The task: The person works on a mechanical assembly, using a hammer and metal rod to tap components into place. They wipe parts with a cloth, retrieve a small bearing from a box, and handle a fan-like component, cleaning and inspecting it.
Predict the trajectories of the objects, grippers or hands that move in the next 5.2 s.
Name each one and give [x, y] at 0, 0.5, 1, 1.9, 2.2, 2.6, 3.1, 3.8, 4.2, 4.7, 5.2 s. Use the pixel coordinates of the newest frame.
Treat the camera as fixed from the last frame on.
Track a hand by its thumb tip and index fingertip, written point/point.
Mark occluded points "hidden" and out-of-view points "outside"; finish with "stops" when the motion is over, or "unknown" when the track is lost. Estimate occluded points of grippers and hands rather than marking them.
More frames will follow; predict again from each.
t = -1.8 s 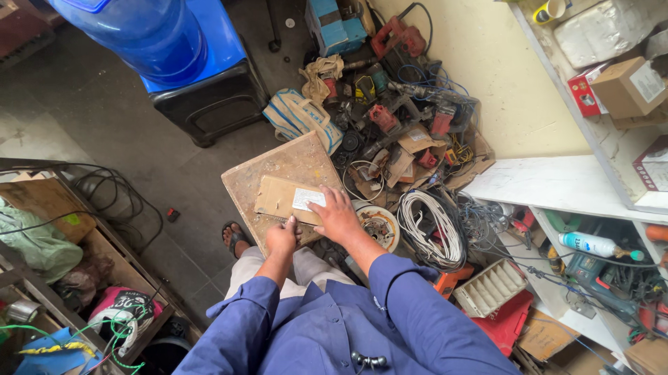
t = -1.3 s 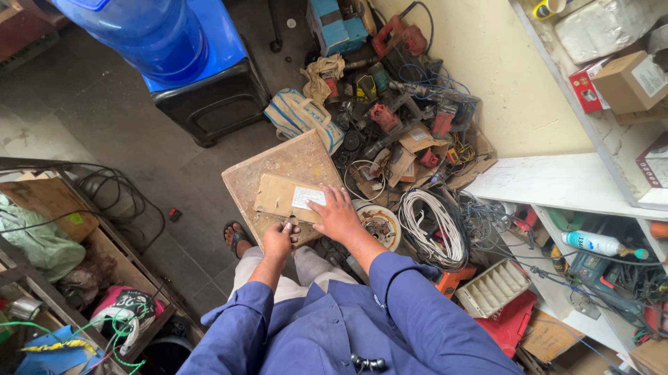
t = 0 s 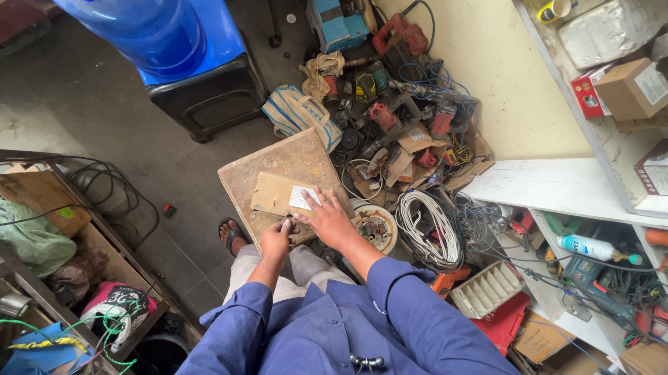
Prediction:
brown cardboard box with white label: [286, 197] [286, 197] [285, 197] [299, 202] [398, 194] outside outside hidden hidden hidden hidden
left hand: [295, 202]/[303, 210] [295, 201]/[303, 208] [293, 200]/[302, 208] [298, 180]/[300, 185] [301, 190]/[296, 192] unknown
right hand: [298, 216]/[274, 205] [299, 219]/[276, 205] [300, 220]/[278, 206] [309, 233]/[315, 177] [407, 224]/[432, 200] outside outside outside outside outside outside

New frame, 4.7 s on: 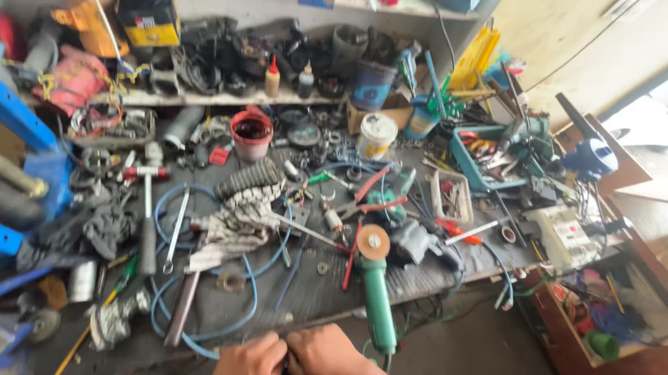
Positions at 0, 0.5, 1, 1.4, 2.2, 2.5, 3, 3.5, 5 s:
small bearing in blue wrapper: hidden hidden [255, 332] [244, 271] [299, 274] [296, 273] [296, 273] [296, 273] hidden
small blue plastic packet: hidden hidden hidden hidden [285, 266] [268, 277] [268, 277] [268, 277] hidden
motor armature with fan: [332, 218] [332, 218] [332, 218] [332, 218] [332, 218] [336, 226] [333, 209] [329, 259] [332, 243]
striped cloth rag: [238, 226] [238, 226] [238, 226] [238, 226] [238, 226] [238, 226] [238, 226] [238, 226] [311, 233]
blue hacksaw blade: [291, 275] [291, 275] [291, 275] [291, 275] [291, 275] [291, 275] [291, 275] [270, 249] hidden
left hand: [285, 354]/[278, 352] [279, 321]/[267, 323] [260, 320]/[254, 323] [248, 255]/[249, 256] [284, 272]/[288, 265] [272, 262]/[270, 257] [278, 269]/[268, 264] [246, 264]/[253, 259] [294, 248]/[293, 208]
right hand: [291, 356]/[300, 349] [274, 314]/[276, 324] [259, 331]/[263, 334] [290, 301]/[293, 305] [327, 257]/[333, 252] [343, 222]/[331, 217] [337, 221]/[328, 196] [309, 267]/[315, 257] [308, 246]/[304, 238]

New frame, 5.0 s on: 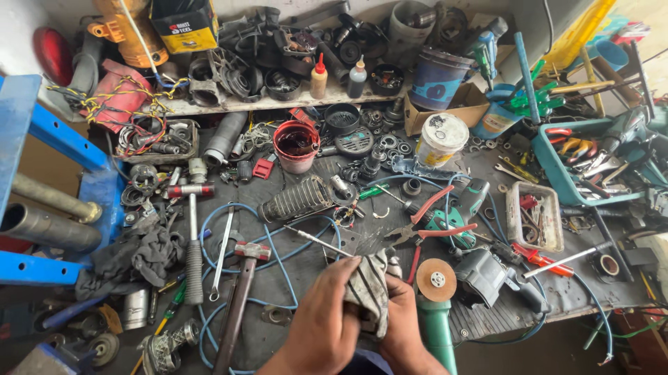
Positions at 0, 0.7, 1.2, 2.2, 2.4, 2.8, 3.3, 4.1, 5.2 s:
motor armature with fan: [388, 273] [366, 322] stops
striped cloth rag: [369, 289] [296, 312] [329, 313] [295, 296] stops
blue hacksaw blade: hidden [384, 280] [357, 286] [311, 298] [253, 250] hidden hidden hidden hidden
green angle grinder: [436, 316] [436, 316] [436, 316] [436, 316] [438, 327] [462, 346] outside outside outside
left hand: [350, 308]/[349, 261] [303, 285]/[314, 274] [332, 309]/[330, 302] [319, 313]/[321, 307] [267, 270]/[263, 260] outside/[387, 359] outside outside outside
right hand: [363, 287]/[358, 276] [409, 260]/[395, 264] [353, 330]/[352, 324] [382, 346]/[422, 320] [417, 369]/[472, 346] outside/[475, 370] outside outside outside

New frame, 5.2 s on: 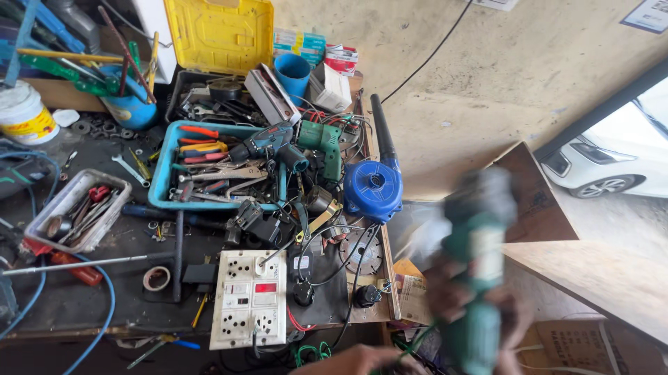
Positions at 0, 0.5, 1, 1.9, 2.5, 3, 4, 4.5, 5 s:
green angle grinder: [475, 266] [638, 234] [348, 111] hidden hidden hidden outside hidden hidden
left hand: [398, 374]/[411, 363] [244, 317]/[260, 317] [259, 82]/[260, 82] unknown
right hand: [502, 296]/[461, 247] [643, 193]/[632, 139] [324, 126]/[347, 105] [170, 220]/[189, 196] outside outside outside outside outside

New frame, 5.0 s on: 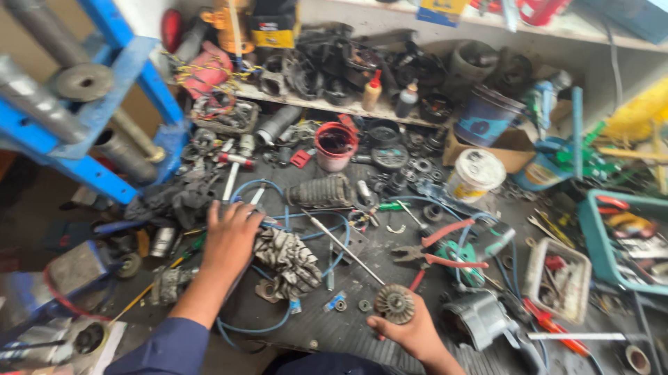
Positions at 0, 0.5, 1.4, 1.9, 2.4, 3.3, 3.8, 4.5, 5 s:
motor armature with fan: [395, 304] [398, 319] [392, 324] [391, 329] [393, 325] [392, 317] [396, 307] [387, 302] [406, 293]
striped cloth rag: [287, 262] [287, 262] [287, 262] [287, 262] [287, 262] [287, 262] [287, 262] [287, 262] [312, 266]
blue hacksaw blade: [267, 224] [303, 248] [402, 312] [381, 288] [401, 304] [397, 293] [392, 305] [387, 298] [327, 302]
left hand: [260, 224]/[264, 209] [303, 272]/[314, 258] [348, 286]/[353, 283] [344, 282]/[347, 279] [356, 297]/[355, 290] [338, 287]/[337, 281] [341, 320]/[336, 312] [321, 313]/[311, 311] [290, 278]/[293, 261]
right hand: [370, 322]/[379, 311] [368, 325]/[384, 321] [368, 333]/[379, 331] [366, 339]/[377, 334] [366, 337]/[378, 334] [369, 328]/[377, 314] [387, 318]/[392, 305] [381, 310]/[387, 300] [389, 308]/[401, 283]

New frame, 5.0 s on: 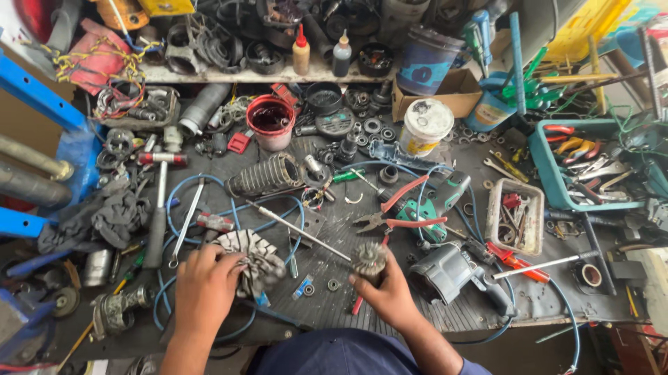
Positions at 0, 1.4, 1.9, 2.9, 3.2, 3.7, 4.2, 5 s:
motor armature with fan: [368, 259] [355, 296] [342, 301] [355, 318] [341, 286] [345, 333] [301, 317] outside
striped cloth rag: [250, 261] [364, 293] [348, 305] [390, 327] [329, 279] outside outside outside
left hand: [243, 272]/[242, 255] [341, 319]/[329, 258] [320, 308]/[315, 295] [354, 322]/[353, 288] [305, 260]/[308, 250] [289, 324]/[323, 252] [295, 301]/[308, 296] [181, 320]/[197, 284]
right hand: [353, 279]/[362, 251] [339, 319]/[330, 307] [339, 318]/[333, 293] [350, 343]/[339, 334] [347, 305]/[350, 288] [342, 364]/[328, 348] [290, 343]/[292, 343] outside

